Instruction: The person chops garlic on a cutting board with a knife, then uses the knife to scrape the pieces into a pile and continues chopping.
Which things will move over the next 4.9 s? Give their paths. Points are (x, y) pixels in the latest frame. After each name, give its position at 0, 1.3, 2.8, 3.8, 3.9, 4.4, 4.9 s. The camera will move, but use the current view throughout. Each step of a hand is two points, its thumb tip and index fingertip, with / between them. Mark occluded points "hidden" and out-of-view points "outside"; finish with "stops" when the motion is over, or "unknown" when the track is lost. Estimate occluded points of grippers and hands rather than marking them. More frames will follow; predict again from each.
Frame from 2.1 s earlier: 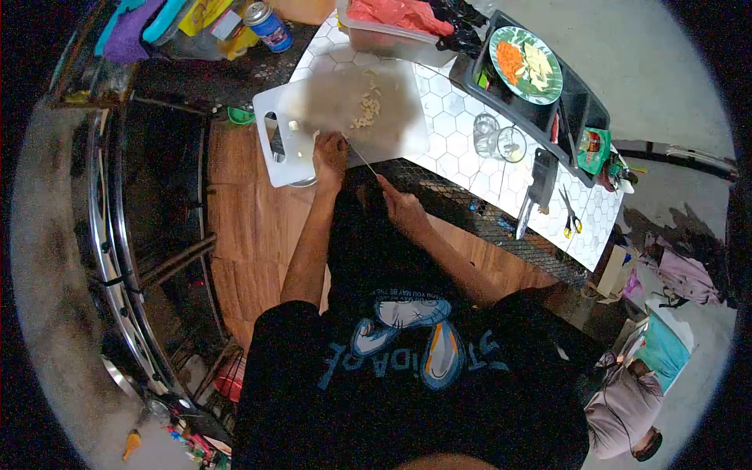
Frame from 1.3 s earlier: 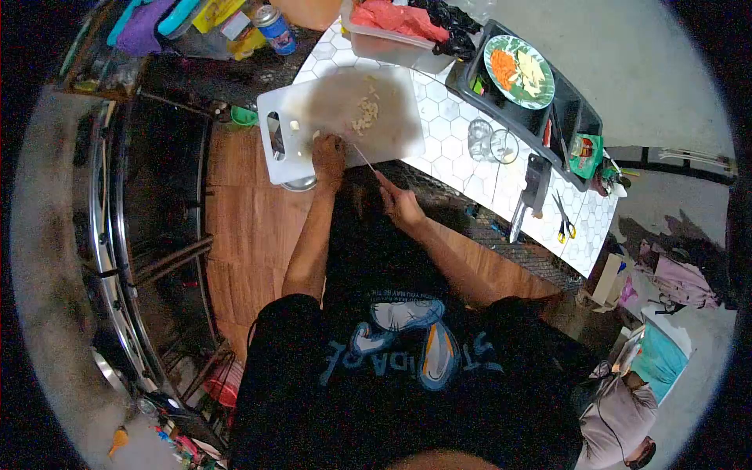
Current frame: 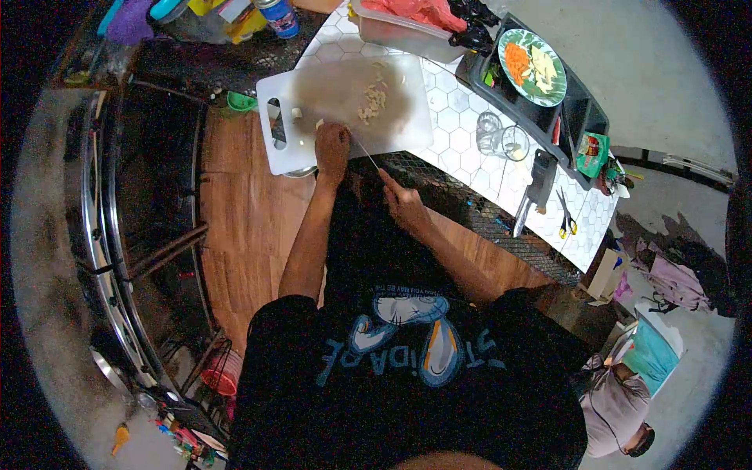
peeled garlic clove: (320, 123) (320, 123) hidden (346, 125) stops
right hand: (385, 190)/(381, 169) (390, 186)/(387, 165) (394, 179)/(395, 158) (387, 187)/(385, 167) (387, 186)/(384, 166) (389, 187)/(383, 165) (383, 183)/(379, 161)

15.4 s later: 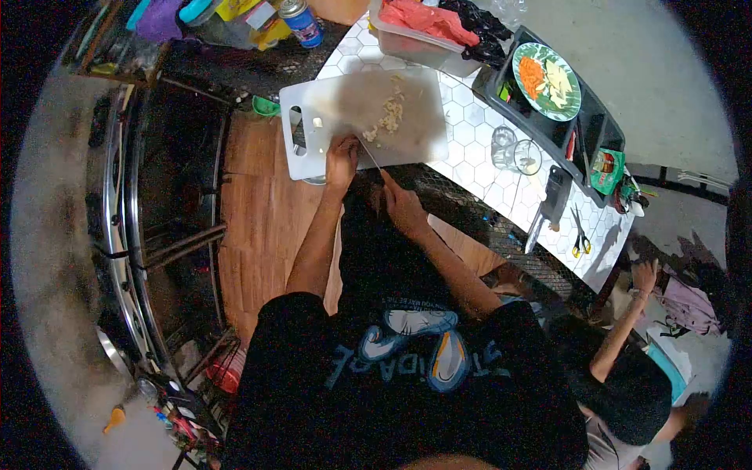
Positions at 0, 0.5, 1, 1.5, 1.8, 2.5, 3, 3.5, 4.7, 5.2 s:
kitchen knife with blue handle: (377, 164) (375, 167) (373, 167) (374, 163) (374, 166) (376, 163) (374, 164) (383, 164) (466, 156) (447, 157)
left hand: (353, 147)/(355, 142) (353, 151)/(355, 144) (349, 148)/(351, 142) (352, 147)/(352, 143) (353, 148)/(353, 144) (348, 150)/(351, 144) (350, 145)/(350, 141) (351, 149)/(352, 145) (440, 177)/(435, 171) (416, 165)/(414, 162)
right hand: (386, 189)/(383, 171) (384, 195)/(382, 175) (381, 196)/(378, 174) (382, 186)/(380, 167) (385, 191)/(383, 172) (386, 191)/(384, 171) (384, 189)/(381, 170) (391, 191)/(389, 170) (463, 184)/(469, 170) (447, 186)/(450, 171)

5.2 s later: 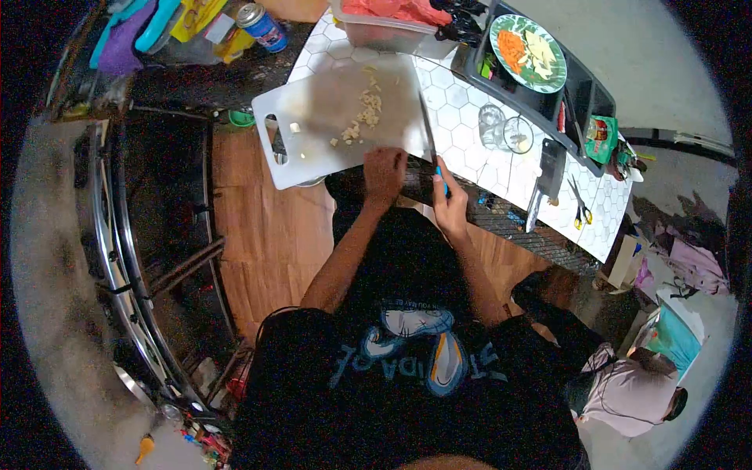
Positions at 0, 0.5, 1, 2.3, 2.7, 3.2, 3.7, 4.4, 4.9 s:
kitchen knife with blue handle: (432, 146) (378, 158) (373, 160) (363, 167) stops
left hand: (402, 157)/(400, 154) (342, 143)/(337, 134) (332, 144)/(331, 140) stops
right hand: (437, 177)/(438, 160) (389, 183)/(390, 160) (383, 182)/(379, 162) (376, 191)/(370, 174) (374, 185)/(370, 167) (376, 194)/(371, 173) stops

